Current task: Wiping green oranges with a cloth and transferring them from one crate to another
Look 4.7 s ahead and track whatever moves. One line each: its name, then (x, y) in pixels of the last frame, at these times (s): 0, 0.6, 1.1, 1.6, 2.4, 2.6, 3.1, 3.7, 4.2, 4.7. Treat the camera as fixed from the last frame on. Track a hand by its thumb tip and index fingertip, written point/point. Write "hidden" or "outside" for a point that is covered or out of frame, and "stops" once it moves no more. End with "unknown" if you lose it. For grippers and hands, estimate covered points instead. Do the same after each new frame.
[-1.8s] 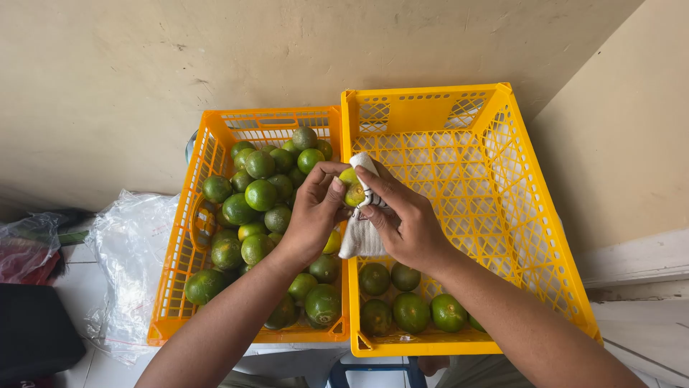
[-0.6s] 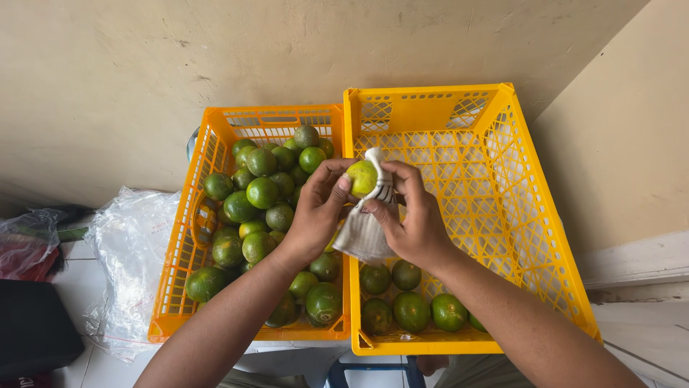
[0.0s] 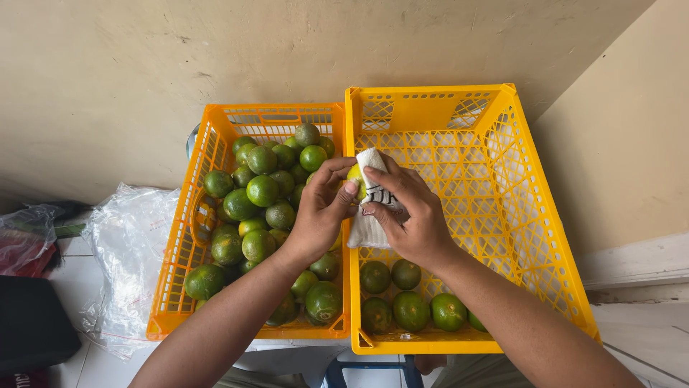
yellow-green orange: (357, 180) (367, 180) (374, 184) (371, 176) (360, 181) (367, 182) (366, 182) (363, 178) (364, 174) (353, 178)
white printed cloth: (370, 204) (376, 227) (379, 222) (375, 223) (369, 205) (373, 215) (374, 220) (371, 214) stops
left hand: (349, 183)/(356, 161) (364, 194)/(366, 159) (365, 194)/(369, 167) (361, 189)/(361, 156) (342, 177)/(352, 159) (366, 198)/(368, 163) (367, 197)/(367, 160) (348, 180)/(355, 158) (350, 181)/(355, 160) (352, 184)/(354, 161)
right hand: (369, 202)/(367, 164) (384, 190)/(375, 158) (393, 186)/(379, 156) (386, 187)/(382, 149) (368, 200)/(366, 155) (376, 197)/(376, 152) (378, 196)/(375, 153) (376, 197)/(374, 154) (376, 195)/(378, 150) (370, 200)/(363, 161)

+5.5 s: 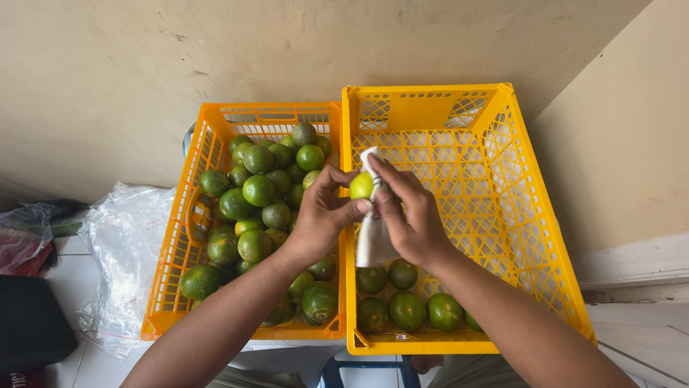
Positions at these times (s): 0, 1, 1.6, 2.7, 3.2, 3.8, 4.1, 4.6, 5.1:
white printed cloth: (370, 216) (378, 225) (374, 225) (369, 209) (384, 203) (378, 210) (382, 206) (375, 210) (371, 208)
left hand: (368, 200)/(358, 183) (372, 207)/(364, 186) (364, 192)/(359, 168) (343, 176)/(361, 168) (351, 181)/(362, 158) (350, 181)/(362, 159) (349, 179)/(363, 157) (360, 193)/(361, 167) (351, 181)/(357, 165)
right hand: (385, 191)/(373, 155) (398, 182)/(374, 151) (383, 185)/(376, 148) (371, 197)/(361, 166) (389, 183)/(379, 159) (379, 189)/(373, 157) (390, 186)/(377, 165) (375, 197)/(373, 160) (367, 201)/(362, 161)

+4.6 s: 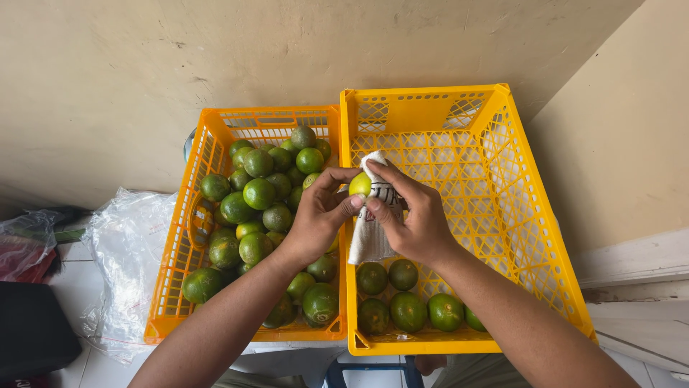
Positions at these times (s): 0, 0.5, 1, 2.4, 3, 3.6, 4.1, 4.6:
left hand: (358, 195)/(359, 170) (349, 184)/(355, 167) (341, 181)/(351, 172) (361, 195)/(364, 164) (340, 181)/(349, 169) (348, 183)/(357, 170) (353, 187)/(352, 158) (344, 185)/(351, 163)
right hand: (373, 199)/(370, 162) (364, 202)/(359, 164) (366, 203)/(357, 170) (373, 196)/(365, 159) (367, 201)/(362, 161) (367, 199)/(359, 166) (376, 192)/(374, 152) (370, 199)/(369, 158)

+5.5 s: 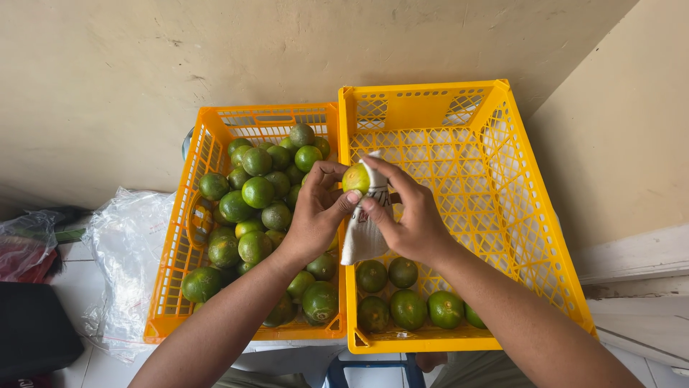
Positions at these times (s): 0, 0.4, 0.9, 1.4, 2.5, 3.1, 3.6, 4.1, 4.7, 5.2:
yellow-green orange: (356, 179) (348, 177) (307, 149) (266, 139) (385, 193) (437, 265) (435, 277) stops
white printed cloth: (365, 216) (367, 209) (385, 181) (331, 192) (346, 183) stops
left hand: (353, 188)/(349, 171) (349, 185)/(351, 151) (306, 156)/(301, 124) (267, 147)/(250, 122) (375, 207)/(362, 181) (386, 246)/(389, 238) (385, 244)/(389, 235) (386, 244)/(388, 233) (385, 244)/(387, 234) (382, 252)/(382, 251)
right hand: (367, 201)/(362, 158) (369, 199)/(362, 163) (404, 160)/(401, 140) (356, 206)/(337, 176) (380, 191)/(378, 165) (425, 257)/(424, 243) (428, 267)/(428, 260) (425, 269)/(418, 252) (421, 275)/(408, 252) (412, 278)/(399, 256)

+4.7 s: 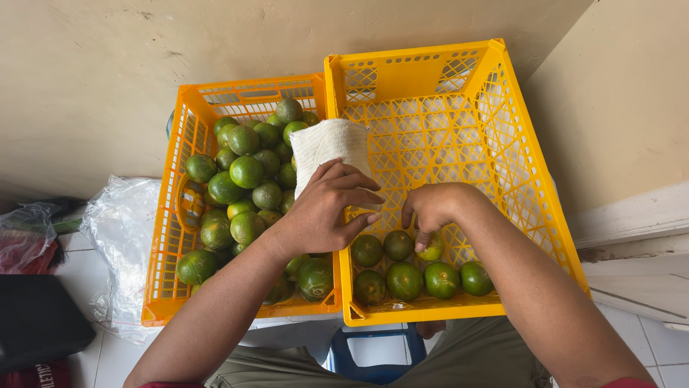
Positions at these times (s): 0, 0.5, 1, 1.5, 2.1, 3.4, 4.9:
white printed cloth: (329, 153) (329, 153) (329, 153) (329, 153) (339, 147) (361, 161) (352, 145)
green orange: hidden hidden hidden hidden (312, 156) (319, 129) (346, 148)
left hand: (379, 217)/(381, 206) (376, 225)/(376, 224) (376, 219)/(380, 215) (321, 154)/(305, 135) (296, 134)/(293, 109) (333, 144)/(307, 107) (344, 161)/(348, 121)
right hand: (418, 247)/(405, 225) (408, 250)/(395, 229) (407, 247)/(392, 222) (368, 191)/(347, 136) (344, 191)/(339, 153) (378, 139)/(373, 149) (366, 157)/(362, 126)

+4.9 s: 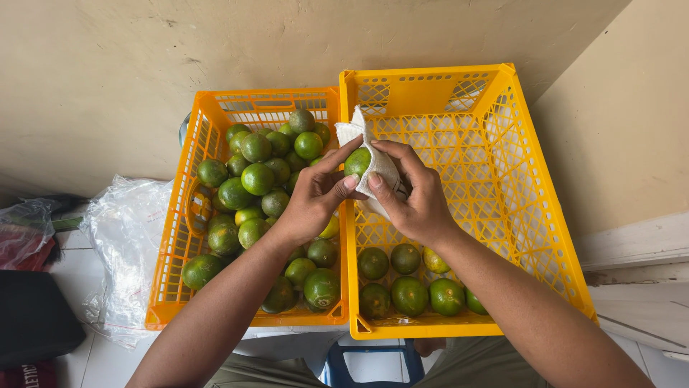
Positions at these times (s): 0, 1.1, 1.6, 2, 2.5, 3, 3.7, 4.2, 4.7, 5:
white printed cloth: (371, 164) (373, 160) (372, 161) (374, 160) (374, 161) (373, 161) (374, 156) (381, 153) (376, 154) (378, 160)
left hand: (356, 176)/(362, 138) (355, 175)/(358, 157) (355, 174)/(359, 152) (355, 174)/(360, 150) (356, 174)/(361, 152) (354, 175)/(359, 157) (359, 178)/(364, 156) (362, 179)/(368, 157) (357, 173)/(364, 151) (355, 172)/(362, 151)
right hand: (379, 174)/(376, 143) (377, 178)/(375, 154) (377, 179)/(376, 157) (385, 172)/(376, 156) (373, 183)/(374, 158) (375, 182)/(373, 158) (389, 171)/(377, 158) stops

